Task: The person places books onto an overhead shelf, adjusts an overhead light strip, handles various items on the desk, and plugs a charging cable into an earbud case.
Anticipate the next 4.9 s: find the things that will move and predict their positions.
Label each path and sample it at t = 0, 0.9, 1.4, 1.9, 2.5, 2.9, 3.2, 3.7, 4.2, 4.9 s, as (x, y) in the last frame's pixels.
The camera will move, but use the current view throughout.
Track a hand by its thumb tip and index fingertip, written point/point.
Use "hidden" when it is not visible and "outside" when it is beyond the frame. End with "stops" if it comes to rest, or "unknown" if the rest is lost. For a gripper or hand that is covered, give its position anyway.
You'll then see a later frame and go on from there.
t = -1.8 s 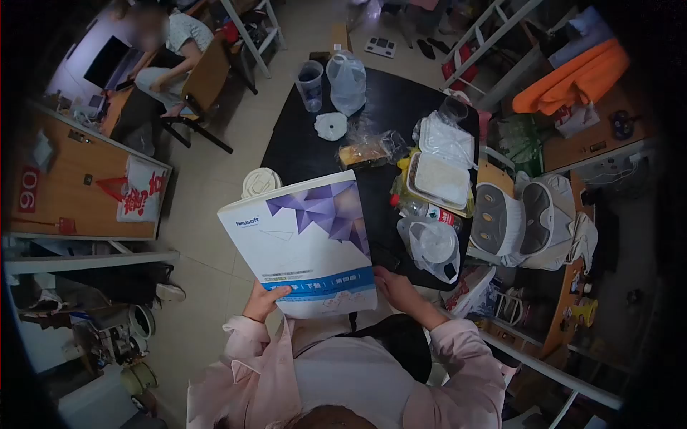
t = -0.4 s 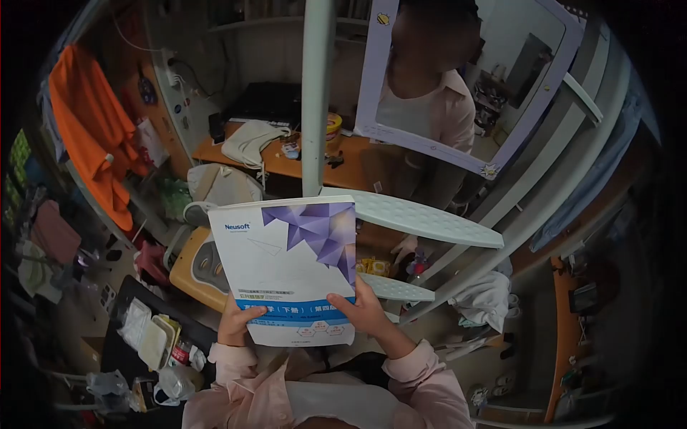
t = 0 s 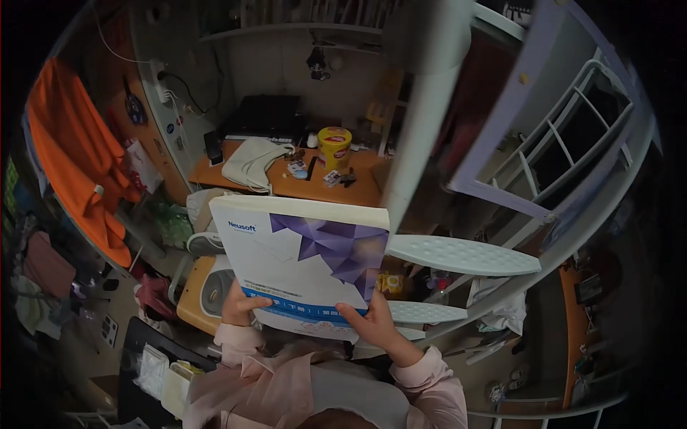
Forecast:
white and purple textbook: (301, 266) (177, 224) (183, 174) (219, 167) (227, 162) (224, 169) (219, 174) (221, 167) (231, 137) (316, 52)
yellow Nabati snack tub: (334, 148) (334, 148) (334, 148) (336, 145) (358, 149) stops
left hand: (267, 302)/(266, 267) (172, 252)/(171, 238) (176, 204)/(171, 195) (212, 182)/(210, 181) (224, 172)/(220, 171) (220, 174)/(216, 175) (215, 178)/(210, 178) (219, 175)/(213, 175) (230, 151)/(224, 150) (316, 88)/(307, 74)
right hand: (336, 309)/(337, 287) (217, 229)/(212, 217) (357, 233)/(355, 240) (334, 145)/(340, 135) (335, 144)/(336, 135) (335, 150)/(341, 145) (340, 152)/(344, 147) (338, 148)/(338, 144) (298, 113)/(298, 114) (305, 73)/(317, 67)

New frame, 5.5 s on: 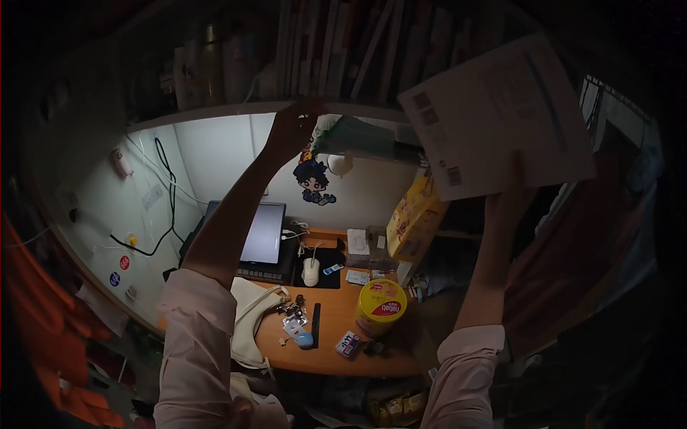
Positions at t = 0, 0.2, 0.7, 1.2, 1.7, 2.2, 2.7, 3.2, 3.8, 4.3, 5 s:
white and purple textbook: (496, 118) (532, 122) (552, 195) (472, 83) (391, 56) (382, 53) (387, 54) (375, 53) (357, 51) (368, 51) (363, 44)
left hand: (319, 115)/(326, 109) (346, 86)/(351, 74) (363, 86)/(354, 73) (378, 79)/(366, 64) (364, 72)/(353, 60) (364, 72)/(347, 48) (360, 65)/(350, 46) (357, 92)/(353, 90) (337, 118)/(329, 95) (199, 226)/(209, 216) (170, 363)/(178, 356)
right hand: (515, 157)/(526, 145) (556, 158)/(566, 149) (575, 238)/(580, 230) (493, 99)/(509, 89) (385, 46)/(414, 27) (373, 30)/(403, 12) (406, 26)/(421, 13) (382, 25)/(396, 15) (353, 44)/(371, 33) (361, 71)/(380, 68) (332, 68)/(362, 43)

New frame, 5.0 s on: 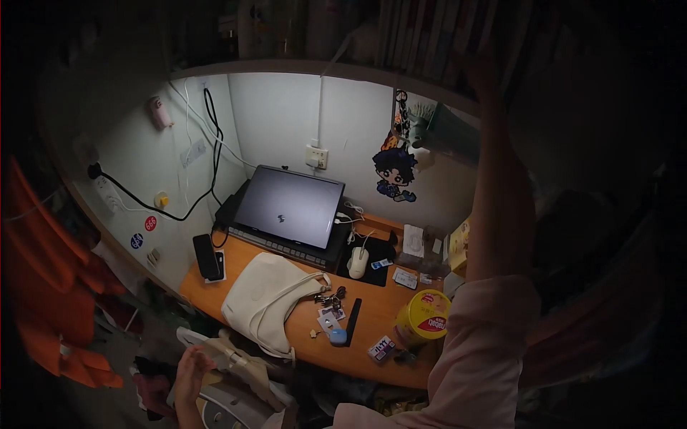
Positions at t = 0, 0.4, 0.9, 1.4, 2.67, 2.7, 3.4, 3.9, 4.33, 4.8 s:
white handbag with chain strap: (265, 300) (265, 300) (265, 300) (265, 300) (263, 295) (262, 295) (253, 292) (251, 287) (253, 289) (255, 281)
dark green textbook: hidden hidden hidden hidden hidden hidden (255, 301) (247, 294) (250, 296) (248, 284)
left hand: (190, 358)/(200, 347) (187, 392)/(191, 378) (200, 414)/(202, 407) outside (285, 347)/(281, 336) (284, 346)/(280, 336) (240, 332)/(235, 330) (241, 325)/(227, 317) (222, 308)/(215, 302) (224, 302)/(219, 296)
right hand: (446, 49)/(480, 31) (455, 60)/(483, 44) (289, 263)/(284, 238) (258, 352)/(258, 349) (285, 304)/(300, 303) (284, 304)/(298, 303) (269, 282)/(277, 277) (263, 269)/(269, 268) (279, 282)/(279, 285) (283, 260)/(283, 260)

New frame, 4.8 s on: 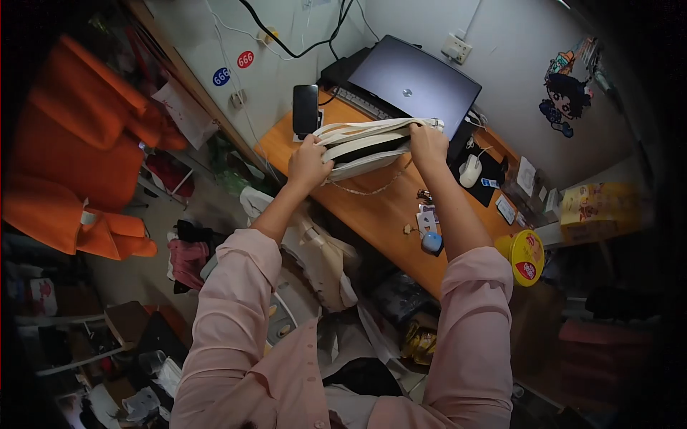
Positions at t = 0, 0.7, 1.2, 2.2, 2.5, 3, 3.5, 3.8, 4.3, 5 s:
white handbag with chain strap: (370, 148) (350, 146) (363, 144) (361, 147) (349, 145) (353, 147) (360, 156) (355, 152) (345, 154) (349, 149)
dark green textbook: (367, 148) (350, 136) (379, 132) (365, 147) (354, 140) (360, 146) (365, 154) (359, 149) (345, 157) (399, 124)
left hand: (330, 162)/(323, 153) (315, 156)/(315, 142) (363, 149)/(356, 136) (324, 166)/(325, 146) (304, 151)/(306, 145) (307, 153)/(310, 146) (313, 174)/(323, 160) (316, 176)/(314, 158) (327, 166)/(316, 156) (313, 179)/(324, 170)
right hand: (419, 134)/(417, 134) (395, 126)/(394, 113) (406, 122)/(407, 108) (414, 139)/(411, 133) (407, 135)/(398, 130) (406, 143)/(404, 125) (403, 146)/(406, 135) (398, 138)/(402, 128) (385, 156)/(380, 145) (409, 151)/(410, 138)

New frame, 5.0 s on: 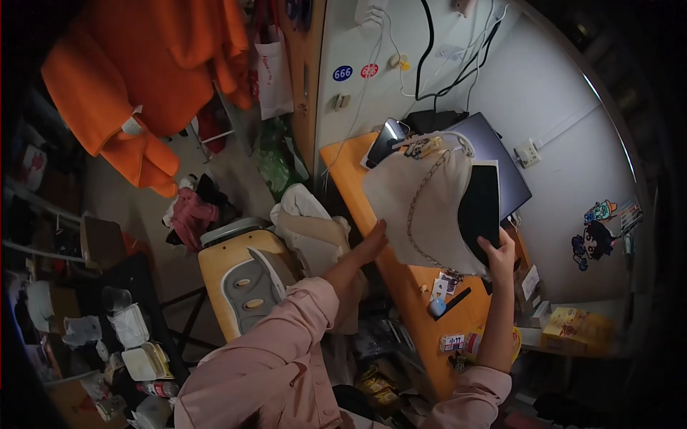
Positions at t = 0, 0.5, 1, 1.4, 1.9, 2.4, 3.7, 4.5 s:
white handbag with chain strap: (422, 206) (460, 225) (435, 255) (433, 254) (419, 242) (420, 244) (590, 343) (590, 343)
dark green textbook: (480, 212) (488, 239) (446, 262) (434, 265) (436, 264) (475, 280) (542, 302) hidden
left hand: (376, 213)/(384, 208) (405, 201)/(397, 201) (392, 217)/(382, 206) (390, 220)/(381, 210) (379, 206)/(367, 202) (383, 219)/(372, 218) (490, 323)/(499, 284) unknown
right hand: (477, 238)/(481, 227) (480, 256)/(480, 255) (443, 267)/(445, 262) (427, 275)/(432, 271) (437, 281)/(441, 273) (483, 306)/(487, 296) (533, 368)/(550, 347) unknown

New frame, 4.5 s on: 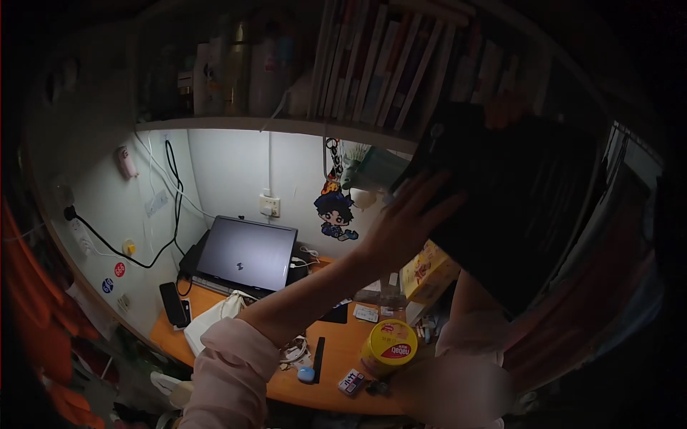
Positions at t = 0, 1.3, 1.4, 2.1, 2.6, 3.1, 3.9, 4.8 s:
dark green textbook: (505, 198) (468, 120) (439, 98) (403, 78) (438, 58) (440, 79) (419, 88) (421, 89)
left hand: (436, 220)/(462, 196) (425, 160)/(425, 119) (413, 155)/(408, 123) (407, 125)/(393, 105) (438, 121)/(417, 91) (426, 155)/(417, 114) (356, 115)/(337, 81) (354, 117)/(337, 83)
right hand: (436, 173)/(423, 160) (490, 91)/(476, 79) (474, 74)/(462, 64) (428, 91)/(433, 88) (421, 55)/(446, 45) (430, 64)/(463, 55) (413, 72)/(444, 56) (377, 114)/(407, 103)

